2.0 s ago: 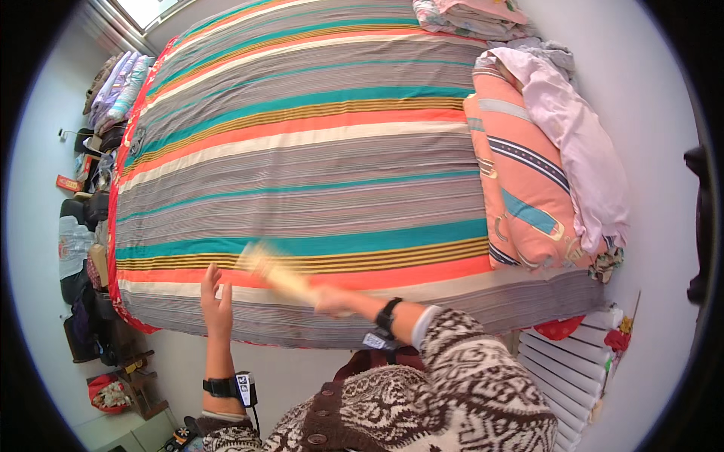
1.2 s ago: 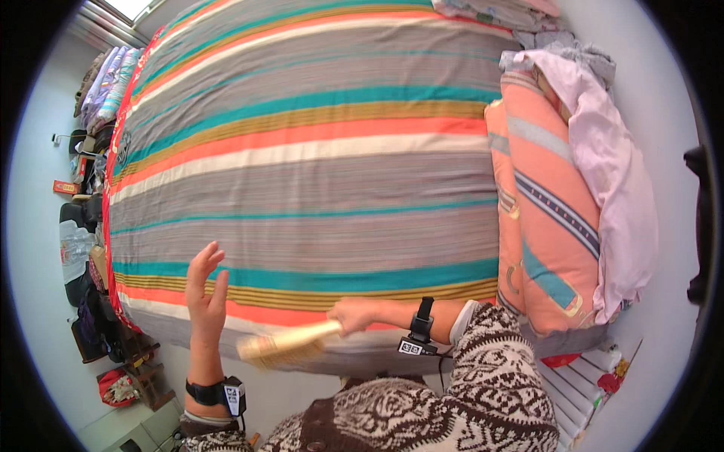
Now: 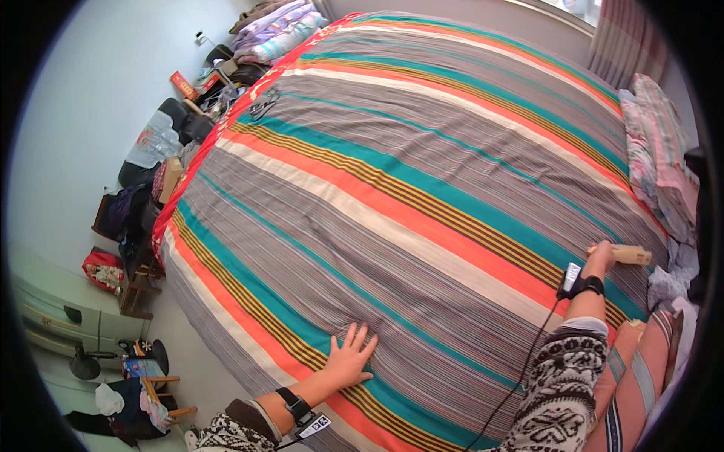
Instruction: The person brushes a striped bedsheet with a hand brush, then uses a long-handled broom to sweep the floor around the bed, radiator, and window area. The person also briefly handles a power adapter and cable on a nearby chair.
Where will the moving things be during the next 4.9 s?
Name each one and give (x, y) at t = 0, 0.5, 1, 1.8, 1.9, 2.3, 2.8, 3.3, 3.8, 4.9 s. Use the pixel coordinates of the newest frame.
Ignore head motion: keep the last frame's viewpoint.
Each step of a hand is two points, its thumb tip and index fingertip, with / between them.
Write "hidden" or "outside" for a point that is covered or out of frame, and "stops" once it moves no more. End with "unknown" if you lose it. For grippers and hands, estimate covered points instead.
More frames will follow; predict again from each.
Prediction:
wooden hand brush: (624, 254) (224, 269) (602, 318) (139, 287) (148, 275) outside (211, 317) (359, 438) (192, 185) (171, 175)
left hand: (370, 375)/(377, 337) (375, 372)/(382, 338) (332, 375)/(334, 350) (185, 404)/(185, 400) (185, 402)/(186, 398) (183, 396)/(185, 392) (172, 372)/(174, 366) (153, 354)/(156, 353) (147, 324)/(150, 325) (141, 215)/(145, 218)
right hand: (572, 214)/(573, 218) (268, 283)/(274, 278) (571, 318)/(571, 325) (149, 303)/(155, 301) (158, 302)/(164, 298) (413, 443)/(416, 444) (231, 363)/(237, 353) (349, 403)/(344, 397) (190, 209)/(198, 210) (163, 198)/(167, 197)

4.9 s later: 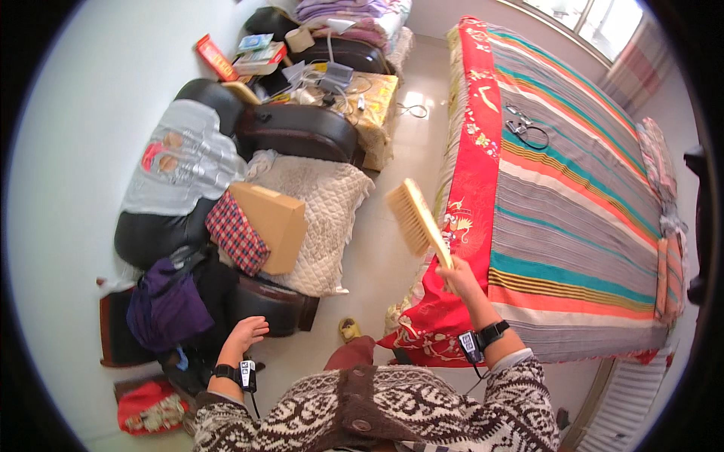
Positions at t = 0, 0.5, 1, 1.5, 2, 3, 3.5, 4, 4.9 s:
wooden hand brush: (421, 223) (496, 207) (542, 183) (584, 213) (601, 205) (612, 215) (522, 94) (512, 82) (495, 65)
black headband device with cable: (525, 129) (525, 129) (525, 129) (521, 144) (527, 161) (524, 144) stops
left hand: (261, 319)/(264, 319) (323, 170)/(327, 172) (490, 111)/(485, 111) (512, 134)/(520, 127) (510, 156)/(513, 163) (486, 114)/(485, 117) (543, 64)/(551, 57) (480, 106)/(482, 93) (472, 73)/(476, 75)
right hand: (436, 269)/(438, 265) (482, 237)/(487, 238) (529, 217)/(531, 221) (569, 218)/(567, 223) (586, 211)/(585, 215) (591, 206)/(589, 206) (524, 115)/(522, 120) (456, 338)/(449, 350) (495, 76)/(497, 81)

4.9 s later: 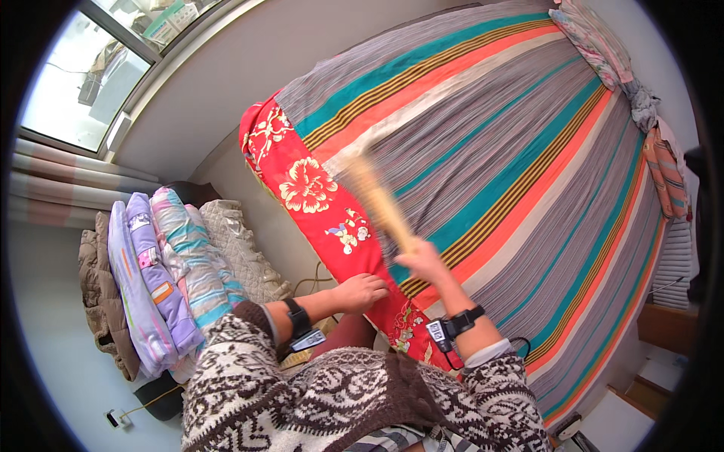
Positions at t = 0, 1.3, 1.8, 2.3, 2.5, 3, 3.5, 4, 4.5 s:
wooden hand brush: (379, 203) (324, 133) (567, 233) (297, 74) (312, 68) (352, 111) (396, 102) (355, 90) (498, 84)
striped bedsheet: (509, 186) (477, 130) (488, 127) (503, 129) stops
left hand: (376, 298)/(383, 294) (281, 85)/(284, 89) (265, 123)/(266, 125) (252, 145)/(250, 149) (249, 139)/(245, 142) (264, 128)/(269, 125) (214, 125)/(218, 126) (269, 26)/(275, 30) outside
right hand: (408, 257)/(413, 252) (340, 181)/(346, 175) (555, 222)/(552, 226) (328, 97)/(332, 94) (337, 105)/(343, 100) (348, 160)/(358, 158) (364, 140)/(379, 142) (332, 124)/(342, 125) (464, 90)/(467, 97)

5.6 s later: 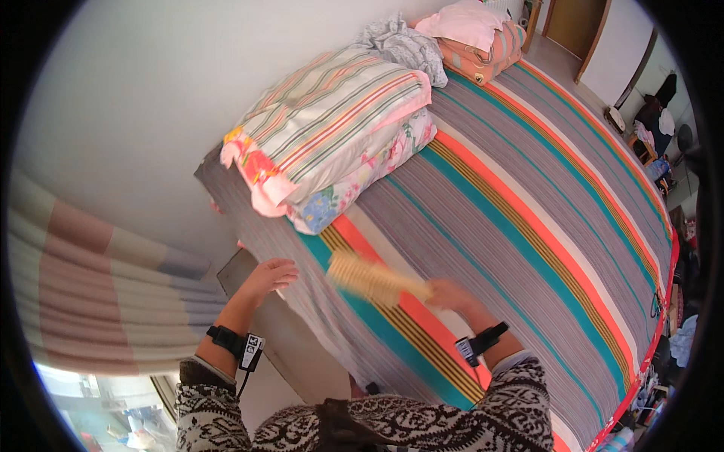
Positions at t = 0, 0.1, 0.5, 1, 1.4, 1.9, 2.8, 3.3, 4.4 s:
wooden hand brush: (377, 279) (440, 199) (440, 189) (442, 217) (254, 272) (248, 278) outside outside outside
stack of floral pillows with striped cover: (330, 136) (330, 136) (336, 137) (321, 134) (305, 139) (329, 141) hidden hidden (394, 177)
left hand: (288, 265)/(292, 265) (303, 238)/(307, 242) (307, 199)/(305, 194) (308, 154)/(308, 152) (313, 158)/(319, 157) (314, 181)/(325, 176) (448, 364)/(451, 353) (513, 409)/(513, 401) outside/(549, 442)
right hand: (426, 301)/(425, 290) (466, 244)/(470, 239) (431, 228)/(432, 231) (419, 242)/(420, 244) (267, 275)/(273, 270) (273, 280)/(276, 276) outside outside unknown

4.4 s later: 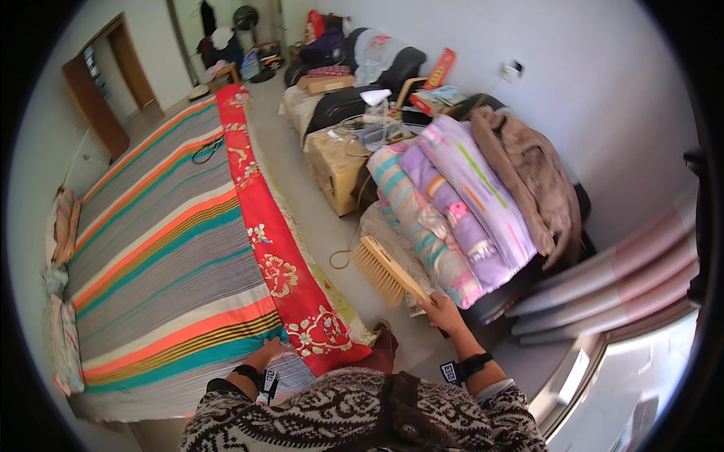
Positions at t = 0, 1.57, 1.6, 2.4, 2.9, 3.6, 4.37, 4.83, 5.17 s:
wooden hand brush: (393, 273) (246, 95) (244, 110) hidden hidden hidden hidden hidden hidden
white power adapter with yellow cable: (509, 73) (509, 73) (509, 73) (509, 73) (509, 73) (507, 73) (496, 71) (471, 51) (438, 85)
left hand: (298, 353)/(276, 339) (254, 111)/(259, 111) (250, 115)/(253, 114) (260, 93)/(255, 95) (488, 51)/(485, 58) (508, 71)/(506, 78) (497, 72)/(495, 76) (474, 51)/(474, 57) (417, 54)/(415, 59)
right hand: (420, 303)/(429, 309) (275, 93)/(275, 88) (275, 88)/(274, 84) (524, 54)/(522, 59) (513, 70)/(508, 79) (516, 71)/(502, 75) (518, 72)/(504, 79) (471, 70)/(469, 73) (443, 87)/(443, 91)

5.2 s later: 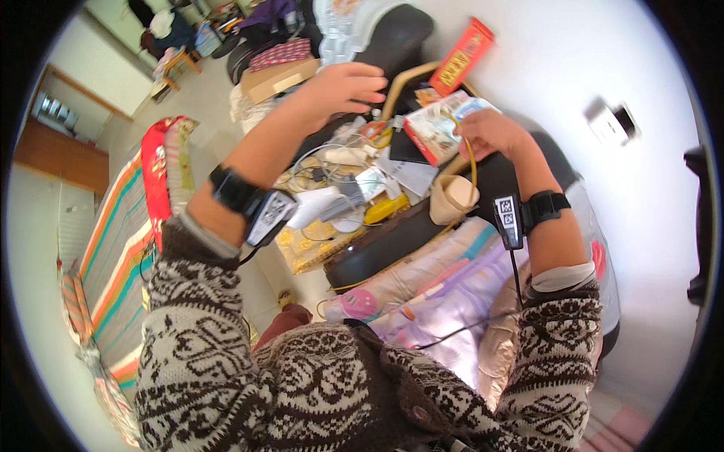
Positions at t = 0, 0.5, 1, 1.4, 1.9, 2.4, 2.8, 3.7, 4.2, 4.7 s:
wooden hand brush: hidden (191, 323) (195, 311) (172, 321) (152, 233) (174, 98) (150, 83) (132, 73) (125, 89) (106, 114)
striped bedsheet: (119, 271) (119, 271) (119, 271) (119, 271) (119, 271) (119, 271) (119, 271) (134, 208) (124, 211) (119, 228)
white power adapter with yellow cable: (450, 119) (478, 201) hidden hidden hidden hidden hidden hidden hidden hidden
left hand: (378, 80)/(380, 78) (182, 309)/(184, 309) (214, 330)/(212, 334) (195, 334)/(194, 333) (173, 232)/(173, 234) (178, 112)/(177, 116) (162, 82)/(163, 84) (172, 118)/(168, 127) (187, 115)/(190, 119) (176, 137)/(180, 137)
right hand: (459, 131)/(459, 137) (513, 199)/(513, 195) outside (200, 55)/(203, 53) (270, 20)/(275, 19) (248, 10)/(251, 10) (236, 5)/(239, 4) (150, 55)/(151, 57) (139, 72)/(140, 72) (116, 97)/(116, 98)

